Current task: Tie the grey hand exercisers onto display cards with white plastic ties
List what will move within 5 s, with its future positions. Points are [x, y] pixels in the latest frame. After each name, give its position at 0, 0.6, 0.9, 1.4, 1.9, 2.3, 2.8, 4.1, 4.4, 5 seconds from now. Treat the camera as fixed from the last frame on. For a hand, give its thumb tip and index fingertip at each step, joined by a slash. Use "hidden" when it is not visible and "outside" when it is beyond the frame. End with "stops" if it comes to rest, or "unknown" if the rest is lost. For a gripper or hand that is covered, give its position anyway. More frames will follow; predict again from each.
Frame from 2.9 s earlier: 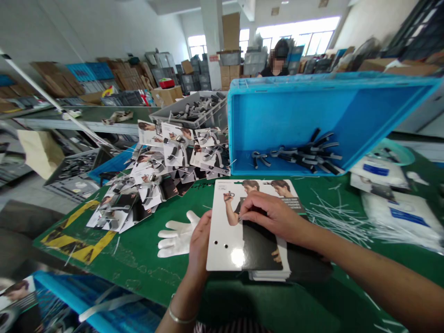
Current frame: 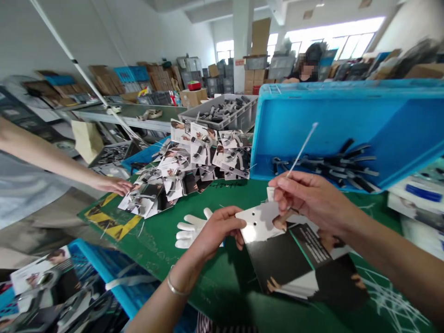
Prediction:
printed display card: [284, 243] [286, 241] [287, 242] [287, 242] [287, 241] [286, 242] [285, 241] hidden [286, 229] [286, 229]
grey hand exerciser: [280, 165] [280, 165] [280, 165] [280, 165] [280, 165] [280, 165] [280, 165] [280, 163] [299, 165] [285, 192]
white plastic tie: [301, 153] [267, 185] [257, 193] [258, 206] [255, 212] [256, 214] [257, 221] hidden [274, 238] [274, 238]
left hand: [248, 223]/[250, 222] [238, 207]/[247, 211] [252, 221]/[248, 209] [251, 246]/[254, 242] [258, 227]/[258, 220] [258, 230]/[259, 221] [258, 229]/[256, 217] unknown
right hand: [278, 181]/[271, 186] [256, 203]/[262, 208] [251, 208]/[257, 212] [257, 209]/[256, 213] [256, 212]/[254, 213] [261, 215]/[256, 216] [259, 224]/[258, 220] [270, 168]/[271, 165] [298, 156]/[294, 158] [322, 183]/[303, 182]

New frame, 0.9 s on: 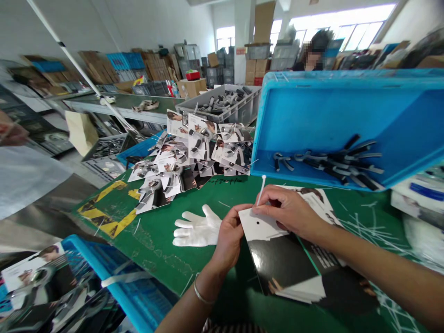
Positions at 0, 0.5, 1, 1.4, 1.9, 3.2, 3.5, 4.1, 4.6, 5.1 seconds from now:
printed display card: [289, 242] [289, 242] [289, 241] [288, 241] [288, 241] hidden [289, 229] [289, 229] [289, 229] [286, 234]
grey hand exerciser: [282, 161] [282, 161] [282, 161] [282, 161] [282, 161] [282, 158] [302, 161] [290, 190] [294, 217] [289, 224]
white plastic tie: [260, 191] [261, 205] [258, 212] [258, 213] [259, 222] hidden [278, 241] [278, 241] [278, 241] [266, 235]
left hand: [255, 221]/[250, 208] [253, 247]/[255, 243] [260, 227]/[261, 220] [261, 230]/[262, 221] [261, 230]/[259, 217] unknown
right hand: [254, 208]/[260, 213] [260, 209]/[259, 213] [259, 212]/[256, 213] [264, 215]/[258, 216] [262, 225]/[261, 221] [272, 164]/[272, 160] [303, 152]/[298, 154] [337, 183]/[313, 182] [322, 236]/[312, 229] [312, 222]/[303, 217]

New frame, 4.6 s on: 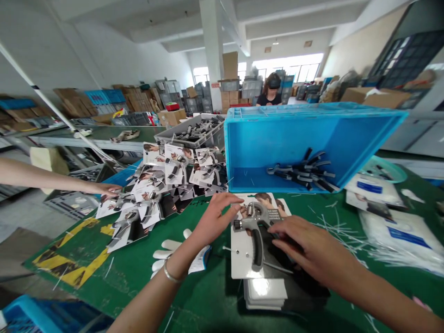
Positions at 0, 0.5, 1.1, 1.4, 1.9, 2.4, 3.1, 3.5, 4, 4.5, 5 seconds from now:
printed display card: [262, 240] [259, 244] [264, 248] [263, 250] [263, 250] [263, 250] [259, 238] [263, 240] [264, 241] [266, 244] [267, 244]
grey hand exerciser: [261, 228] [258, 234] [261, 241] [261, 241] [261, 241] [261, 241] [258, 234] [262, 232] [261, 234] stops
white plastic tie: [241, 253] [235, 249] [239, 256] [239, 256] [239, 257] [240, 259] [244, 263] [246, 258] [251, 249] [258, 250] [258, 251]
left hand: [241, 206]/[248, 204] [255, 211]/[256, 207] [258, 221]/[258, 221] [257, 218]/[258, 216] [258, 221]/[258, 221] [258, 218]/[256, 222] [245, 262]/[235, 242] [247, 256]/[248, 253] [247, 255]/[254, 250] [254, 252]/[255, 250] [254, 255]/[259, 253]
right hand: [276, 240]/[270, 235] [269, 229]/[261, 226] [262, 218]/[262, 225] [260, 229]/[262, 237] [259, 228]/[262, 236] [260, 225]/[258, 223] [268, 248]/[264, 252] [261, 275]/[264, 277] [258, 251]/[254, 252] [267, 255]/[270, 261] [262, 255]/[266, 259]

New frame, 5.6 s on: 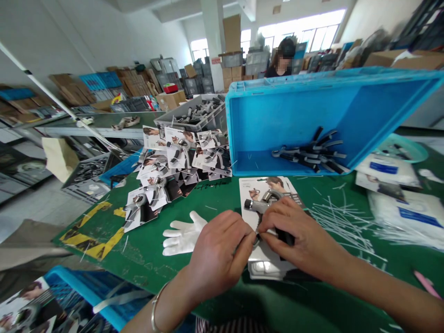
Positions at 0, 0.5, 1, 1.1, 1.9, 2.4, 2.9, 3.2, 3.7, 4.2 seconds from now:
printed display card: [269, 222] [270, 221] [270, 221] [270, 221] [125, 218] stops
printed display card: [279, 264] [279, 264] [279, 264] [279, 264] [279, 264] [284, 221] [251, 224] [242, 230] [252, 224] [241, 222]
grey hand exerciser: [266, 211] [266, 211] [267, 211] [267, 211] [123, 224] [124, 220] stops
white plastic tie: [257, 235] [257, 239] [257, 236] [254, 240] [182, 241] [124, 242] stops
white plastic tie: hidden hidden hidden hidden hidden [335, 192] [302, 165] [243, 202] [238, 220] [239, 201]
left hand: [253, 235]/[253, 244] [256, 239]/[260, 242] [262, 242]/[264, 229] [262, 248]/[253, 221] [159, 223]/[157, 217] [263, 219]/[249, 196] [231, 217]/[227, 206] [223, 221]/[221, 210] [234, 216]/[230, 205] [224, 216]/[221, 205]
right hand: [264, 232]/[263, 239] [264, 236]/[268, 240] [266, 235]/[267, 237] [266, 232]/[266, 235] [341, 214]/[340, 218] [328, 192]/[329, 194] [307, 167]/[305, 168] [245, 195]/[243, 198] [239, 217]/[242, 215] [242, 207]/[244, 206]

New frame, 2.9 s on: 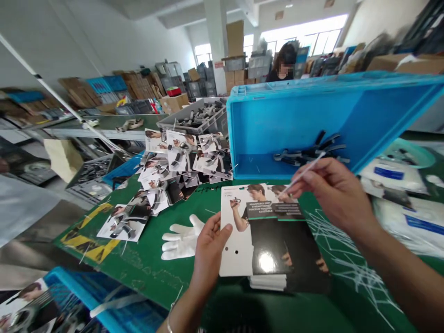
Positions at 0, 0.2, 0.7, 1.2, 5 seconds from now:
printed display card: [251, 231] [243, 238] [255, 232] [243, 229] [238, 229]
white plastic tie: [304, 172] [243, 208] [237, 227] [239, 207] [234, 216]
left hand: [231, 224]/[227, 211] [223, 228]/[220, 215] [233, 222]/[230, 210] [223, 222]/[220, 210] [211, 220]/[219, 215]
right hand: [308, 174]/[307, 175] [245, 202]/[243, 204] [239, 223]/[242, 222] [242, 213]/[244, 212] [240, 216]/[239, 220]

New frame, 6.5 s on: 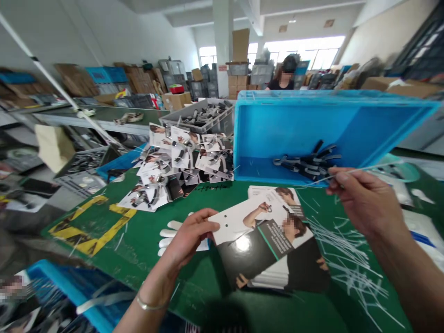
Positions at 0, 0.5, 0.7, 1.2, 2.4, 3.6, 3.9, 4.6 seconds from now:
white plastic tie: [347, 172] [250, 190] [244, 193] [242, 189] [233, 201] [231, 209] [230, 214] [228, 225]
left hand: [221, 225]/[223, 219] [214, 210]/[222, 214] [217, 217]/[221, 214] [227, 222]/[228, 217] [228, 223]/[230, 216] [224, 227]/[228, 220] [229, 230]/[229, 220] [214, 220]/[212, 210]
right hand: [330, 177]/[328, 179] [238, 196]/[234, 197] [237, 196]/[231, 199] [233, 193]/[232, 200] [227, 208]/[225, 214] [230, 210]/[229, 212] [235, 210]/[227, 215] [229, 220]/[229, 222]

